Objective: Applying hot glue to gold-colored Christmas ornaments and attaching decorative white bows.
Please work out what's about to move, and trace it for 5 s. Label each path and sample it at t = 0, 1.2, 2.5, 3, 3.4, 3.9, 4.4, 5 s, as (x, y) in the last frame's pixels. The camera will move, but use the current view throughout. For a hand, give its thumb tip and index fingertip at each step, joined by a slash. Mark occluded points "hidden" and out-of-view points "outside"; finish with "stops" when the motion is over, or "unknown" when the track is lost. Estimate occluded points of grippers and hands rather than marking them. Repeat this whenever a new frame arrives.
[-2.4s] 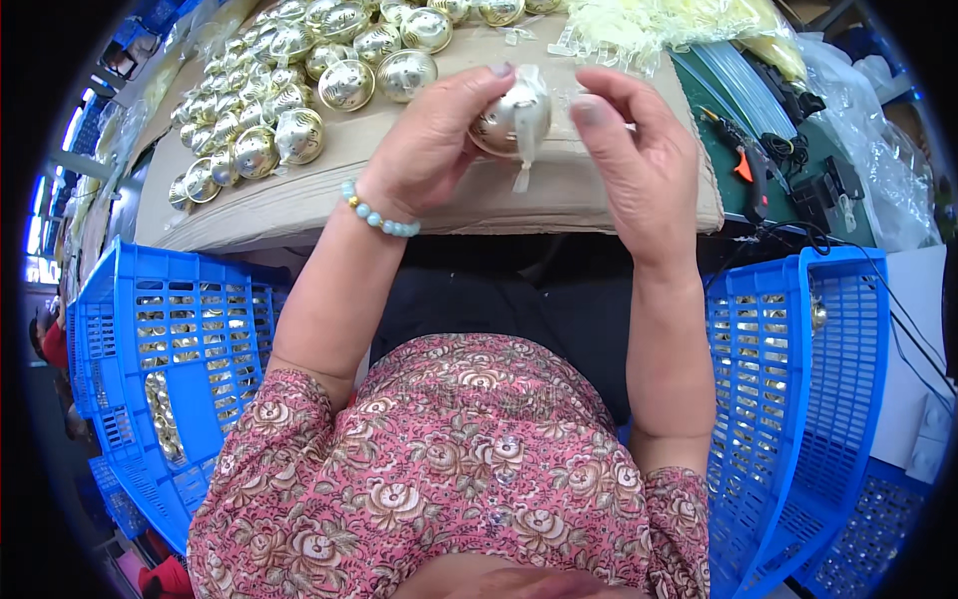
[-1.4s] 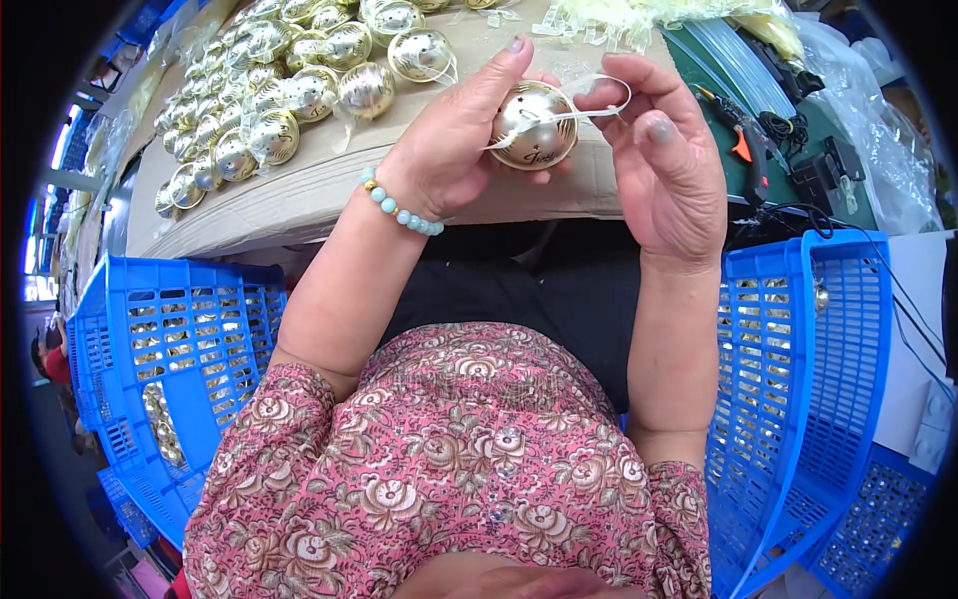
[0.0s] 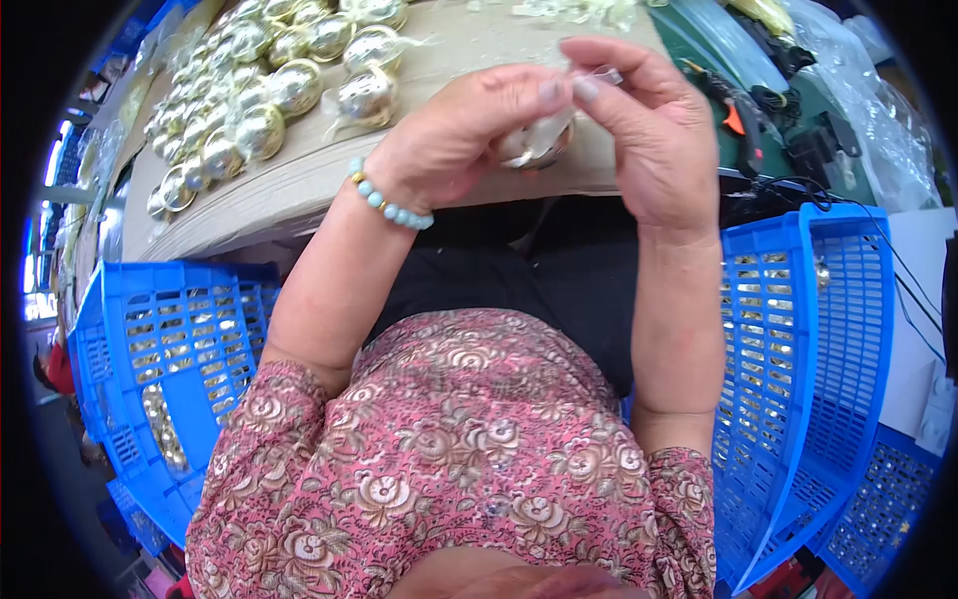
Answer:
gold ball ornament with ribbon loop: (539, 138) (514, 78) (484, 124) (432, 144) (438, 125) (501, 131) (515, 140) (519, 125)
black hot glue gun: (735, 111) (660, 90) (682, 92) (697, 98) stops
white ribbon bow: hidden hidden hidden hidden (557, 40) (568, 137) (573, 121) (587, 198)
left hand: (550, 76)/(576, 94) (492, 29)/(516, 42) (467, 84)/(493, 80) (424, 108)/(453, 102) (422, 87)/(461, 67) (489, 85)/(522, 81) (502, 81)/(536, 90) (511, 80)/(540, 76)
right hand: (579, 82)/(568, 48) (663, 149)/(661, 97) (723, 101)/(734, 112) (561, 9)/(576, 5) (599, 30)/(598, 29) (605, 147)/(599, 135) (585, 165)/(575, 147) (621, 161)/(616, 157)

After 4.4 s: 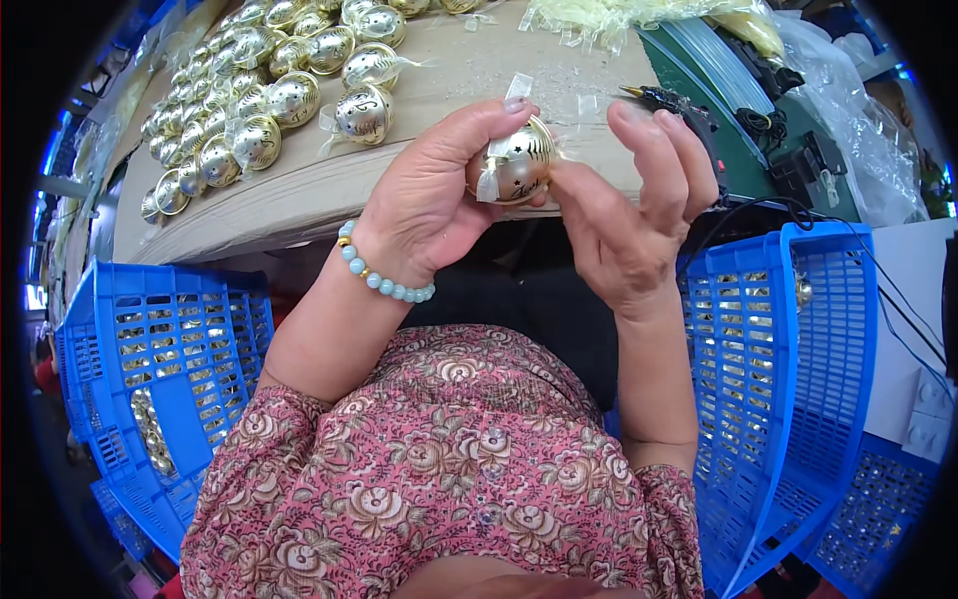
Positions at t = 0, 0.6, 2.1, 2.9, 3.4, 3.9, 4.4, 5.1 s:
gold ball ornament with ribbon loop: (513, 163) (518, 148) (516, 157) (569, 167) (851, 344) hidden hidden hidden
gold ball ornament with ribbon loop: (364, 115) (364, 115) (364, 115) (364, 115) (364, 115) (386, 95) (410, 89) (474, 84)
white ribbon bow: (570, 147) (581, 223) (537, 152) (602, 174) (868, 351) hidden hidden hidden
left hand: (505, 105)/(536, 114) (513, 104)/(541, 100) (513, 126)/(530, 115) (530, 107)/(585, 125) (355, 115)/(363, 108) (371, 134)/(331, 91) (427, 110)/(396, 78) (481, 99)/(467, 44)
right hand: (579, 189)/(571, 173) (615, 189)/(610, 184) (566, 145)/(563, 139) (550, 198)/(637, 129) (848, 323)/(882, 354) unknown

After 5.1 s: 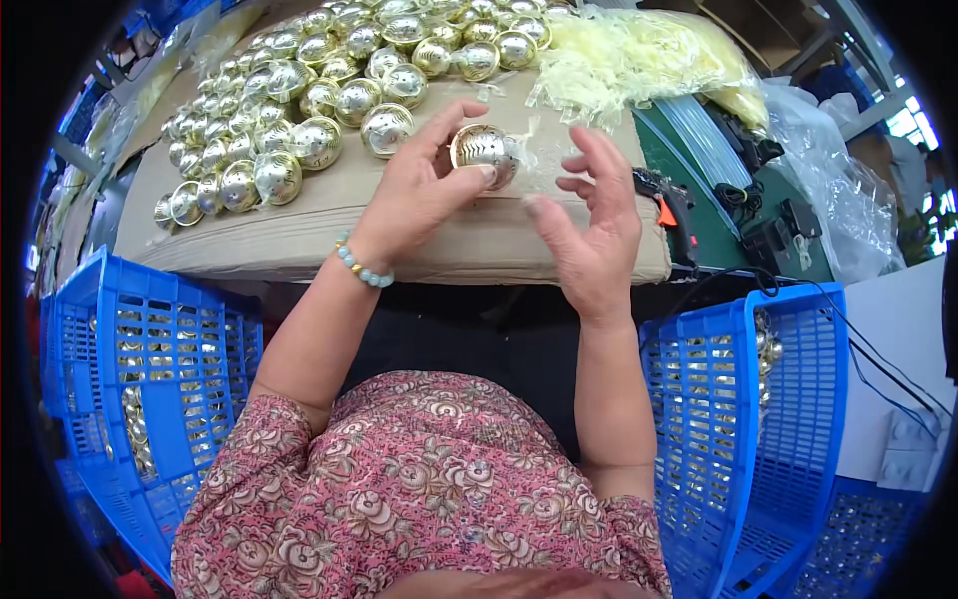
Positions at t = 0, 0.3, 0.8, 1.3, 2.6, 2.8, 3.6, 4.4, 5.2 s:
gold ball ornament with ribbon loop: (484, 156) (486, 161) (521, 195) (485, 197) (529, 236) (532, 235) (515, 167) (480, 160) (474, 157)
left hand: (489, 171)/(482, 117) (479, 145)/(496, 124) (512, 145)/(542, 169) (489, 153)/(515, 166) (559, 205)/(568, 210) (566, 233)/(571, 233) (515, 130)/(534, 134) (477, 123)/(498, 127) (471, 122)/(494, 123)
right hand: (545, 189)/(577, 146) (522, 178)/(528, 157) (605, 214)/(592, 167) (570, 180)/(568, 162) (613, 213)/(631, 194) (595, 226)/(606, 208) (907, 430)/(904, 427) (869, 456)/(867, 459) (883, 460)/(887, 474)

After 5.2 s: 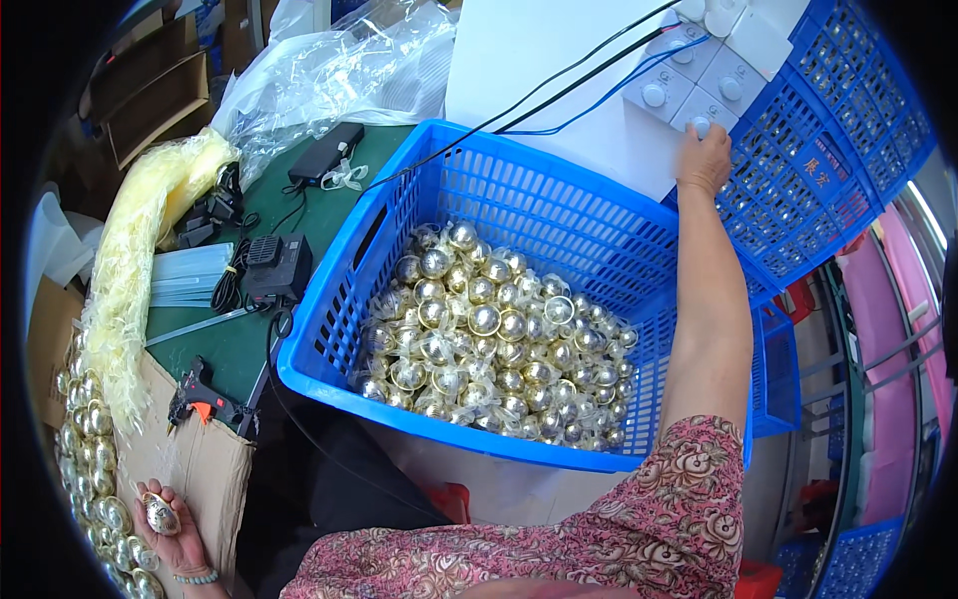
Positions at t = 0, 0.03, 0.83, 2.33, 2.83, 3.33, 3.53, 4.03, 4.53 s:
gold ball ornament with ribbon loop: (160, 514) (160, 514) (164, 513) (176, 540) (183, 545) (179, 538) (184, 540) (169, 528) (162, 522)
left hand: (139, 500)/(142, 480) (139, 500)/(142, 480) (141, 497)/(145, 478) (162, 534)/(168, 517) (161, 525)/(174, 513) (155, 518)/(161, 506) (165, 519)/(174, 511) (145, 502)/(152, 499) (135, 507)/(140, 500)
right hand: (686, 127)/(709, 126) (686, 126)/(708, 127) (690, 120)/(710, 137) (145, 493)/(149, 492) (151, 510)/(145, 500) (153, 486)/(141, 474) (157, 494)/(145, 481) (181, 531)/(171, 530) (177, 450)/(169, 431)

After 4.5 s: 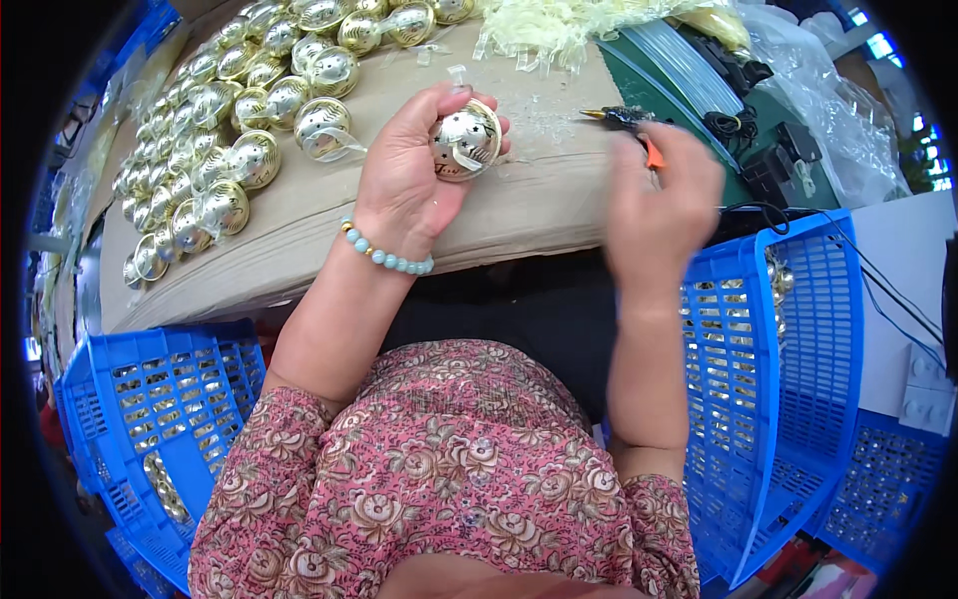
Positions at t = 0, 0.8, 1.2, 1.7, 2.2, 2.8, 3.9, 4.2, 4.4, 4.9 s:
gold ball ornament with ribbon loop: (464, 139) (481, 122) (492, 128) (483, 123) (509, 176) (477, 152) (506, 142) (504, 139) (526, 132) (537, 166)
black hot glue gun: (641, 130) (625, 131) (623, 137) (621, 135) (563, 85) (523, 85) (523, 85) (523, 85) (523, 85) (559, 94)
translucent glue stick: hidden hidden hidden hidden hidden hidden (718, 141) (756, 93) (728, 79) (753, 151)
left hand: (456, 87)/(472, 94) (464, 71)/(480, 80) (478, 76)/(493, 82) (472, 74)/(489, 80) (518, 154)/(538, 126) (480, 107)/(504, 101) (509, 90)/(534, 84) (505, 92)/(528, 84) (533, 95)/(553, 82) (561, 142)/(570, 123)
right hand: (623, 145)/(648, 131) (641, 174)/(626, 154) (627, 182)/(614, 156) (629, 182)/(620, 146) (581, 121)/(571, 99) (637, 95)/(640, 84) (655, 93)/(654, 81) (736, 74)/(735, 62) (743, 98)/(731, 72) (740, 153)/(742, 128)

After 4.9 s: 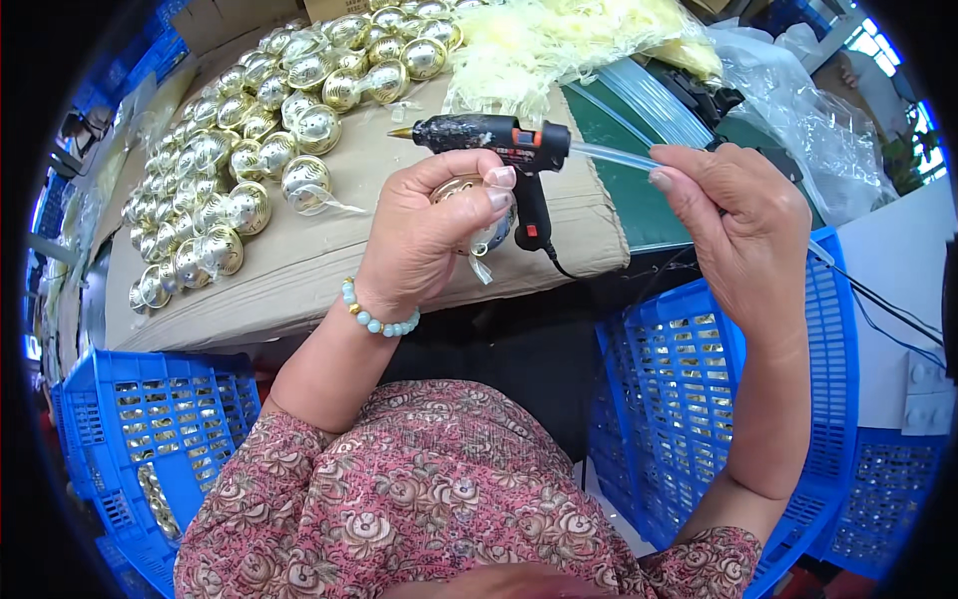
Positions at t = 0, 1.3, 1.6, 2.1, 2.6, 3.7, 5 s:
gold ball ornament with ribbon loop: (476, 217) (465, 264) (461, 241) (483, 222) (408, 192) (376, 195) (379, 214)
black hot glue gun: (501, 145) (495, 180) (491, 164) (517, 135) (583, 172) (615, 167) (562, 188)
translucent glue stick: (689, 175) (683, 224) (656, 203) (648, 142) (737, 242) (726, 157) (640, 165)
left hand: (496, 193)/(506, 174) (503, 263)/(506, 254) (502, 247)/(509, 239) (512, 198)/(529, 180) (385, 140)/(406, 136) (354, 154)/(374, 155) (372, 162)/(396, 152)
right hand: (675, 179)/(677, 154) (641, 222)/(650, 214) (635, 193)/(658, 160) (546, 170)/(522, 166) (575, 213)/(556, 166) (612, 171)/(611, 187) (436, 160)/(434, 139)

